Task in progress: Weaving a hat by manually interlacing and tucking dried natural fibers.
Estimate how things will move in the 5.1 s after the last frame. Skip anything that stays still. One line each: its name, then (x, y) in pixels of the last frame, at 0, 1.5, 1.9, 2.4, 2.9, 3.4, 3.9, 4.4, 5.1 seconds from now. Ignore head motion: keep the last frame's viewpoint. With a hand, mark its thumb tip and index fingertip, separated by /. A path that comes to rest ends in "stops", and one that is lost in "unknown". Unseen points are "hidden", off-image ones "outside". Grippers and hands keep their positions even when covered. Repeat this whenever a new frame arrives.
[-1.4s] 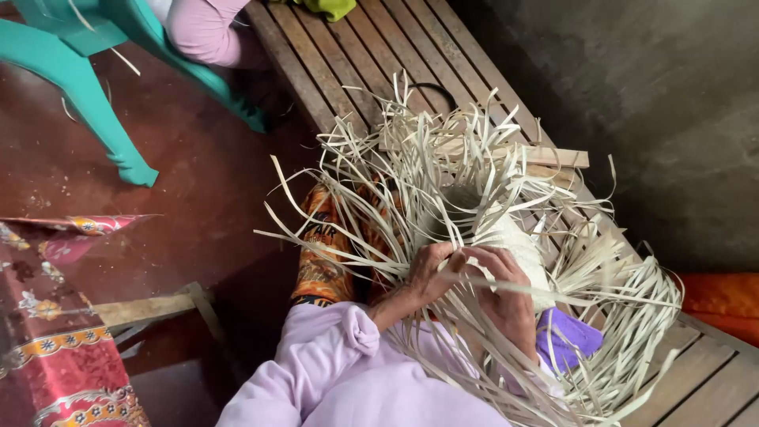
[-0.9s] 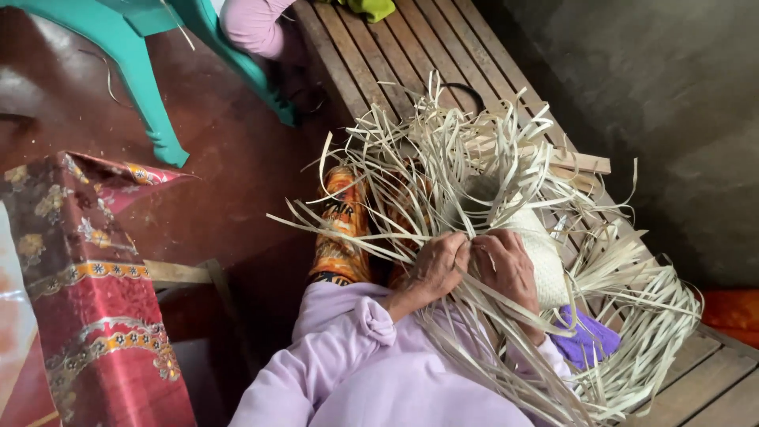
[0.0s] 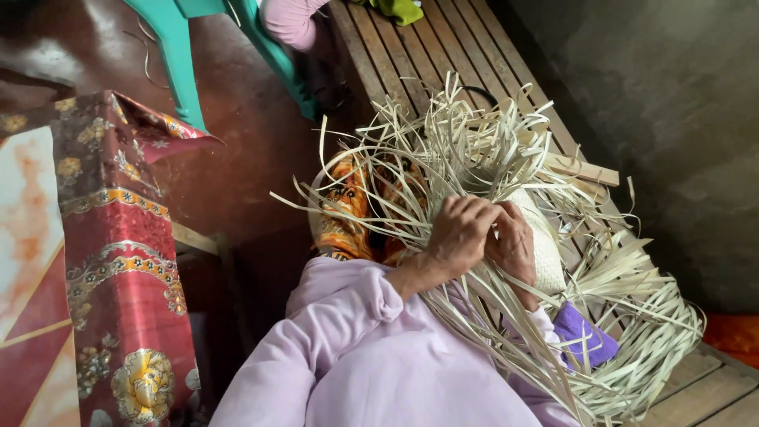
partly woven straw hat with loose fiber ends: (504, 222) (492, 227) (489, 221) (486, 216) (487, 219) (490, 219) (492, 213) (499, 201) (506, 191)
left hand: (482, 226)/(501, 213) (360, 193)/(358, 192) (453, 222)/(439, 233) (454, 224)/(448, 234) (457, 229)/(454, 234) (453, 229)/(454, 233) (458, 226)/(460, 227) (465, 224)/(463, 230) (471, 203)/(473, 211)
right hand: (482, 222)/(485, 220) (459, 227)/(463, 226) (461, 230)/(464, 226) (462, 229)/(459, 222) (471, 225)/(468, 216) (467, 220)/(465, 215) (468, 238)/(471, 237) (475, 231)/(469, 229) (474, 224)/(466, 238)

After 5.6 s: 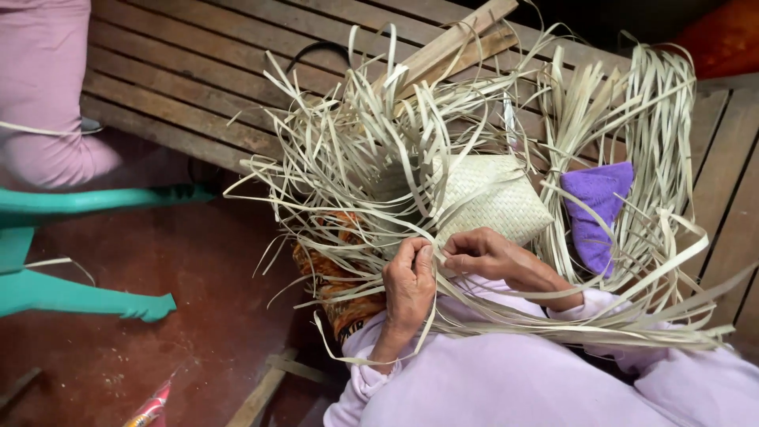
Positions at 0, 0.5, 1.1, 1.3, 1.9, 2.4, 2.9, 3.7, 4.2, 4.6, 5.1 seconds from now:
left hand: (423, 244)/(430, 245) (440, 248)/(434, 253) (423, 245)/(430, 245) (421, 244)/(427, 253) (426, 235)/(430, 241) (431, 236)/(437, 243) (431, 235)/(434, 241) (439, 249)/(435, 248) (421, 231)/(422, 238) (422, 227)/(429, 234) (423, 225)/(424, 235)
right hand: (442, 262)/(448, 270) (430, 233)/(448, 241) (433, 240)/(437, 234) (440, 256)/(444, 250) (452, 251)/(461, 263) (445, 250)/(450, 252) (459, 259)/(433, 249) (473, 239)/(482, 237) (489, 174)/(445, 201) (438, 226)/(432, 225) (546, 240)/(481, 265)

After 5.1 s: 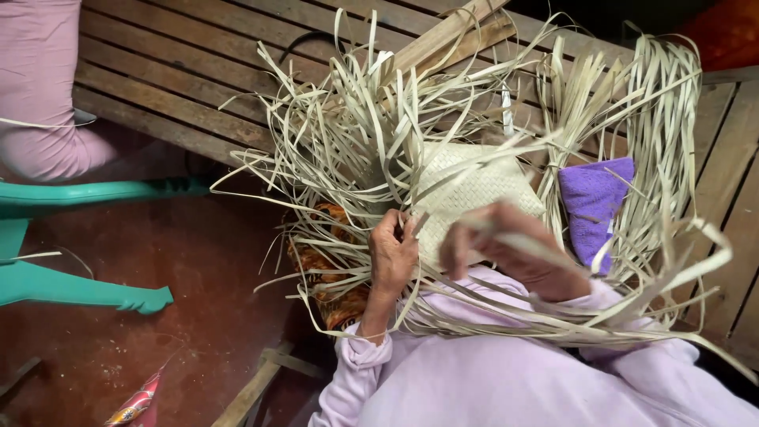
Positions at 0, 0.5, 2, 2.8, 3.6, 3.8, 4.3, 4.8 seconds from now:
left hand: (415, 220)/(415, 230) (425, 219)/(421, 236) (416, 215)/(412, 209) (415, 217)/(411, 218) (408, 218)/(410, 215) (412, 210)/(410, 207) (411, 209)/(408, 221) (377, 226)/(389, 227)
right hand: (534, 236)/(467, 261) (449, 212)/(421, 217) (466, 226)/(451, 236) (422, 213)/(413, 216) (414, 232)/(424, 222) (426, 250)/(422, 234) (548, 216)/(528, 223) (453, 208)/(449, 206)

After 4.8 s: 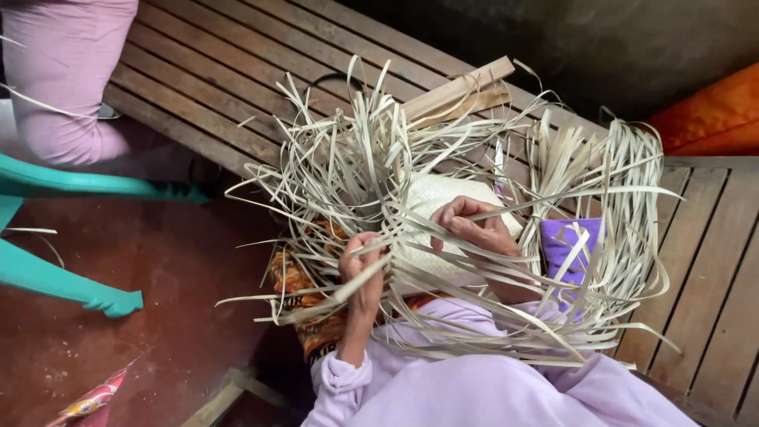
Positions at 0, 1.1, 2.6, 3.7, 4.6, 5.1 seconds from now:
partly woven straw hat with loose fiber ends: (421, 217) (422, 211) (427, 219) (431, 215) (436, 219) (430, 213)
left hand: (375, 240)/(385, 243) (385, 248)/(391, 259) (397, 264)/(400, 263) (407, 254)/(411, 258) (417, 255)/(421, 258) (414, 254)/(415, 252)
right hand: (447, 225)/(443, 224) (411, 241)/(406, 233) (400, 254)/(396, 251) (415, 271)/(419, 262) (429, 260)/(435, 272) (426, 231)/(428, 243)

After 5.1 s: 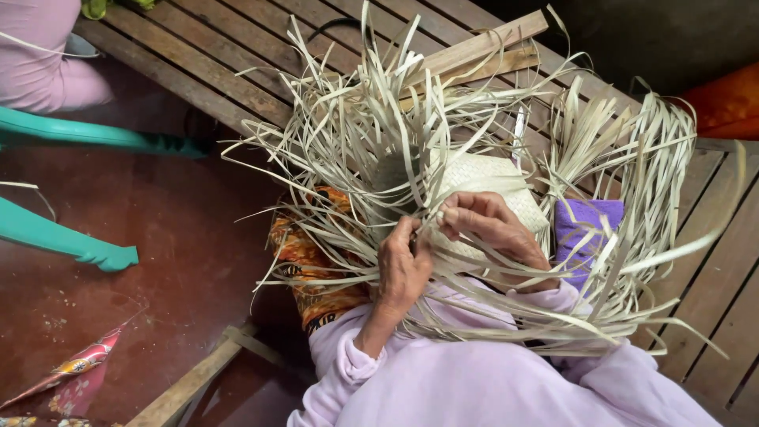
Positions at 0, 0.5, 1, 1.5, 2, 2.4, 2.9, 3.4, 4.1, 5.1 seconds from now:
left hand: (424, 233)/(424, 231) (409, 227)/(422, 225) (421, 226)/(424, 226) (437, 234)/(429, 237) (424, 227)/(430, 233) (434, 223)/(437, 232) (417, 230)/(424, 222) (423, 225)/(421, 219) (436, 219)/(432, 231) (401, 220)/(408, 232)
right hand: (441, 212)/(442, 225) (426, 234)/(423, 227) (440, 244)/(453, 245) (434, 214)/(443, 220) (443, 226)/(438, 221) (446, 236)/(443, 230) (426, 227)/(419, 209) (425, 227)/(417, 206) (467, 228)/(469, 227) (495, 255)/(470, 207)

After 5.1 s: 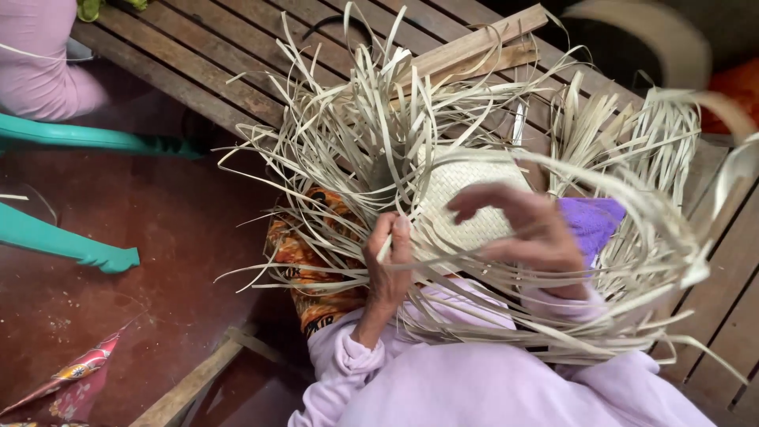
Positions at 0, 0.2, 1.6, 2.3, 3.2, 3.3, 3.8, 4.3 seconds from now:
left hand: (398, 219)/(406, 231) (348, 214)/(354, 215) (400, 228)/(407, 229) (411, 224)/(417, 229) (417, 227)/(420, 231) (419, 231)/(419, 234) (416, 226)/(417, 230) (411, 222)/(416, 224)
right hand: (492, 257)/(467, 208) (427, 269)/(420, 254) (410, 236)/(405, 227) (431, 251)/(437, 246) (424, 227)/(429, 239) (421, 224)/(425, 236) (427, 201)/(420, 204) (420, 221)/(418, 213)

